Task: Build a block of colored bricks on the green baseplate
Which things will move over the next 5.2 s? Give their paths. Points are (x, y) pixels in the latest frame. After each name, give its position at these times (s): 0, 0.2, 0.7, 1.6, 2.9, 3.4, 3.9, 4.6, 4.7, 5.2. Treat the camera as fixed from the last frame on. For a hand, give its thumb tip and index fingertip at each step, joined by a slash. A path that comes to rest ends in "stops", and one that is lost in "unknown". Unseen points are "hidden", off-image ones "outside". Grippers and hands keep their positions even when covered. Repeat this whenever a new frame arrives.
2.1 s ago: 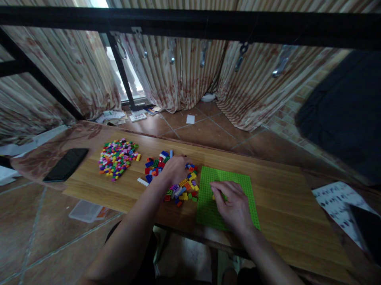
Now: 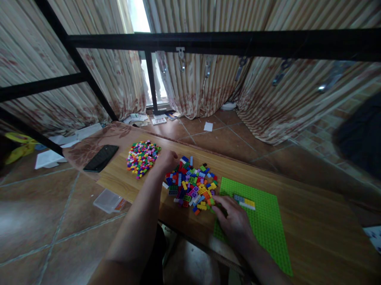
dark blue brick: hidden hidden hidden (263, 198) (243, 205) stops
left hand: (176, 162)/(177, 159) (182, 158)/(181, 155) (190, 157)/(187, 153) (259, 196)/(257, 190) (232, 197)/(238, 192) (235, 198)/(237, 192) (239, 200)/(236, 189) stops
right hand: (215, 205)/(211, 199) (215, 205)/(211, 199) (220, 208)/(214, 204) (262, 202)/(256, 196) (247, 209)/(242, 207) (246, 210)/(242, 207) (247, 209)/(242, 207) (248, 205)/(251, 199) stops

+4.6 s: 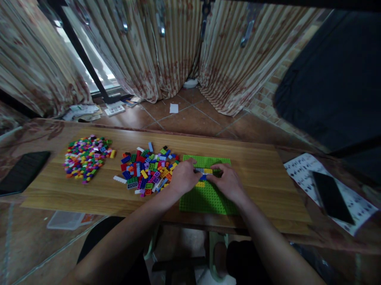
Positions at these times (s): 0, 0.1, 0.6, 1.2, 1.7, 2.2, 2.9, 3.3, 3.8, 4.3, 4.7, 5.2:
long light blue brick: hidden hidden hidden hidden hidden hidden hidden hidden hidden (178, 180) (206, 177) (206, 177)
left hand: (200, 174)/(196, 164) (200, 173)/(196, 165) (199, 173)/(195, 165) (199, 169)/(197, 165) (206, 177)/(196, 166) (207, 176)/(196, 164) (149, 134)/(152, 133) (145, 133)/(148, 132) (147, 134)/(150, 134) (160, 141)/(163, 140) (193, 169)/(196, 167) (199, 177)/(198, 170)
right hand: (208, 175)/(210, 169) (208, 175)/(210, 169) (208, 176)/(210, 169) (214, 167)/(211, 167) (216, 168)/(212, 167) (216, 166)/(213, 166) (177, 184)/(173, 185) (167, 186)/(162, 182) (168, 184)/(165, 183) (184, 180)/(180, 180) (211, 179)/(211, 177) (212, 182)/(209, 183)

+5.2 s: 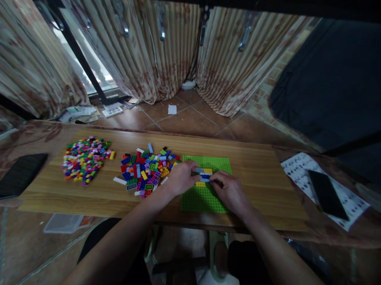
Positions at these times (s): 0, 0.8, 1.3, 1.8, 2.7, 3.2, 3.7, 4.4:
left hand: (199, 177)/(198, 171) (199, 177)/(198, 168) (202, 176)/(198, 169) (200, 177)/(197, 168) (200, 177)/(197, 169) (190, 156)/(191, 154) (172, 145)/(175, 144) (161, 145)/(168, 142)
right hand: (212, 181)/(209, 183) (213, 180)/(209, 185) (213, 182)/(207, 186) (212, 179)/(210, 178) (212, 178)/(217, 178) (223, 163)/(222, 168) (189, 188)/(186, 188) (182, 185)/(180, 182)

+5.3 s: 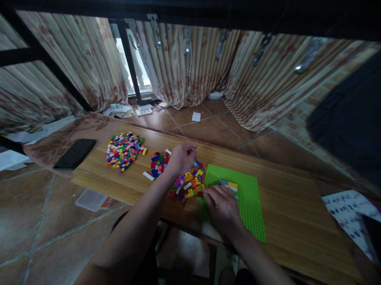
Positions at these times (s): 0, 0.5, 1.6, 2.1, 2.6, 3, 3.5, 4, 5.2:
small lilac brick: hidden hidden hidden hidden hidden (236, 174) (251, 179) (245, 176) (238, 191)
small magenta brick: hidden hidden hidden hidden hidden (232, 171) (244, 175) (234, 171) (224, 171)
left hand: (194, 152)/(199, 149) (195, 143)/(196, 150) (223, 170)/(228, 179) unknown
right hand: (205, 193)/(202, 195) (198, 210)/(192, 206) unknown

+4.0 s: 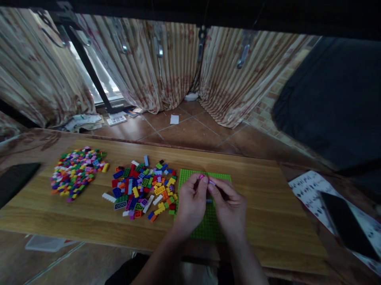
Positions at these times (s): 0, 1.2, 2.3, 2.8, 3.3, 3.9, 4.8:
small lilac brick: (211, 182) (210, 197) stops
small magenta brick: (201, 177) (193, 177) (192, 176) (192, 176) (191, 177) (203, 182) (231, 189)
left hand: (209, 178)/(211, 184) (198, 177)/(199, 182) (198, 177)/(199, 180) (197, 177)/(198, 179) (197, 178)/(198, 181) (204, 183)/(207, 184) (199, 187)/(199, 180)
right hand: (210, 186)/(207, 180) (212, 195)/(208, 194) (209, 193)/(209, 195) (212, 191)/(213, 196) (209, 193)/(213, 198) (216, 186)/(217, 197) (229, 182)/(230, 182)

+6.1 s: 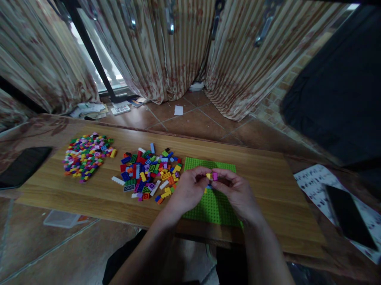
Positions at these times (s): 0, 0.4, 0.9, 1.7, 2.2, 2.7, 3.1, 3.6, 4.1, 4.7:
small magenta brick: (215, 177) (215, 177) (214, 176) (185, 166) (158, 169) hidden hidden hidden hidden hidden
left hand: (209, 181)/(216, 174) (209, 179)/(215, 173) (210, 179)/(216, 175) (186, 169)/(189, 174) (156, 176)/(160, 173) (157, 177)/(163, 171) (169, 183)/(174, 179) (168, 182)/(170, 181) (166, 171)/(166, 171) (211, 190)/(214, 190)
right hand: (211, 183)/(211, 172) (211, 182)/(211, 172) (213, 180)/(211, 171) (202, 179)/(202, 170) (231, 168)/(229, 166) (222, 171)/(218, 169) (217, 173)/(213, 171) (220, 173)/(216, 170) (224, 172)/(219, 170) (214, 187)/(212, 183)

